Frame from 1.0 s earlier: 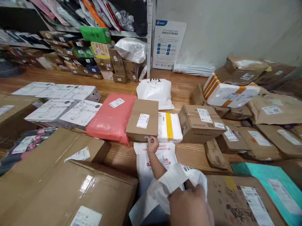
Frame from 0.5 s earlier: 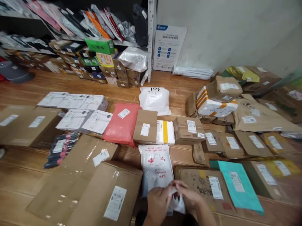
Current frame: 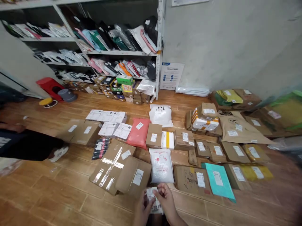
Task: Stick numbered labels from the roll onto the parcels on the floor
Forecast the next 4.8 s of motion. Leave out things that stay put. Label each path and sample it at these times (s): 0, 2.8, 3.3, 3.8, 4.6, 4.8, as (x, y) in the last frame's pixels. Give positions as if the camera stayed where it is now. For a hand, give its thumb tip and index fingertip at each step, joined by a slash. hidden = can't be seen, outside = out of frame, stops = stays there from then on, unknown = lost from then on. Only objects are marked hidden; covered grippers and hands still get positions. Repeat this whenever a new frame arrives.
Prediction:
strip of numbered labels: (153, 200) hidden hidden outside (72, 151) (73, 157)
right hand: (155, 190)/(158, 188) (119, 157)/(122, 153) unknown

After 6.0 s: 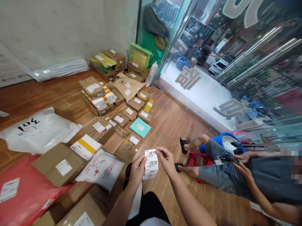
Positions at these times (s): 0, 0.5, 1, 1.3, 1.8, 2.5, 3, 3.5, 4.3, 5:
strip of numbered labels: (151, 164) (161, 102) (171, 92) (169, 101) (157, 107) (158, 107) (158, 107) (158, 108) (158, 108) (156, 116)
left hand: (147, 157)/(149, 154) (158, 96)/(157, 99) (161, 85)/(160, 89) (163, 97)/(164, 99) (155, 105)/(155, 107) (157, 105)/(157, 106) (157, 106)/(157, 107) (157, 106)/(157, 108) (156, 107)/(157, 108) (155, 114)/(154, 115)
right hand: (157, 151)/(155, 149) (163, 100)/(160, 99) (171, 89)/(169, 93) (163, 97)/(162, 97) (154, 104)/(154, 105) (155, 101)/(155, 101) (155, 99)/(154, 100) (155, 98)/(155, 99) (155, 105)/(154, 105) (154, 114)/(154, 114)

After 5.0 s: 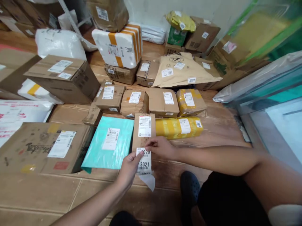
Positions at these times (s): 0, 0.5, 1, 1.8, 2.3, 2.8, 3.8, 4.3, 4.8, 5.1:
strip of numbered labels: (144, 163) (128, 177) (117, 186) (101, 198) (100, 190) (82, 200) hidden hidden outside outside
flat printed cardboard box: (45, 148) (45, 148) (45, 148) (45, 148) (45, 148) (45, 148) (45, 148) (45, 148) (45, 148) (54, 150)
number label 3022: hidden hidden hidden hidden hidden hidden hidden outside (69, 161) hidden
left hand: (144, 153)/(146, 153) (130, 164)/(133, 166) unknown
right hand: (145, 150)/(145, 150) (132, 159)/(133, 159) (131, 162)/(134, 165) (106, 180)/(108, 178) (107, 175)/(110, 175) (98, 175)/(95, 181) unknown

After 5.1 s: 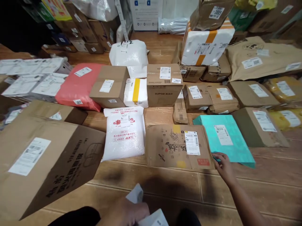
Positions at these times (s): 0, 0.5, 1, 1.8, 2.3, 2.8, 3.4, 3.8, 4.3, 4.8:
strip of numbered labels: (149, 217) (146, 177) (139, 184) (101, 176) (88, 190) (74, 205) outside outside outside outside
flat printed cardboard box: (178, 147) (179, 156) (178, 159) (177, 153) stops
number label 3023: hidden hidden hidden (111, 159) (119, 160) (119, 159) (119, 159) hidden hidden hidden
left hand: (156, 221)/outside (153, 166)/(152, 163) (143, 170)/(145, 171) (99, 165)/(107, 162) unknown
right hand: (213, 159)/(211, 155) (211, 177)/(213, 174) unknown

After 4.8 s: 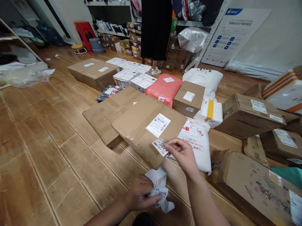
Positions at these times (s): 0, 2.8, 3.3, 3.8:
strip of numbered labels: (159, 188) hidden (24, 95) (34, 86)
number label 3024: (160, 147) (150, 137) stops
number label 3025: hidden (88, 85) (89, 121) hidden
right hand: (163, 148)/(165, 149) (97, 81)/(91, 88) (97, 120)/(94, 123) (85, 102)/(83, 107)

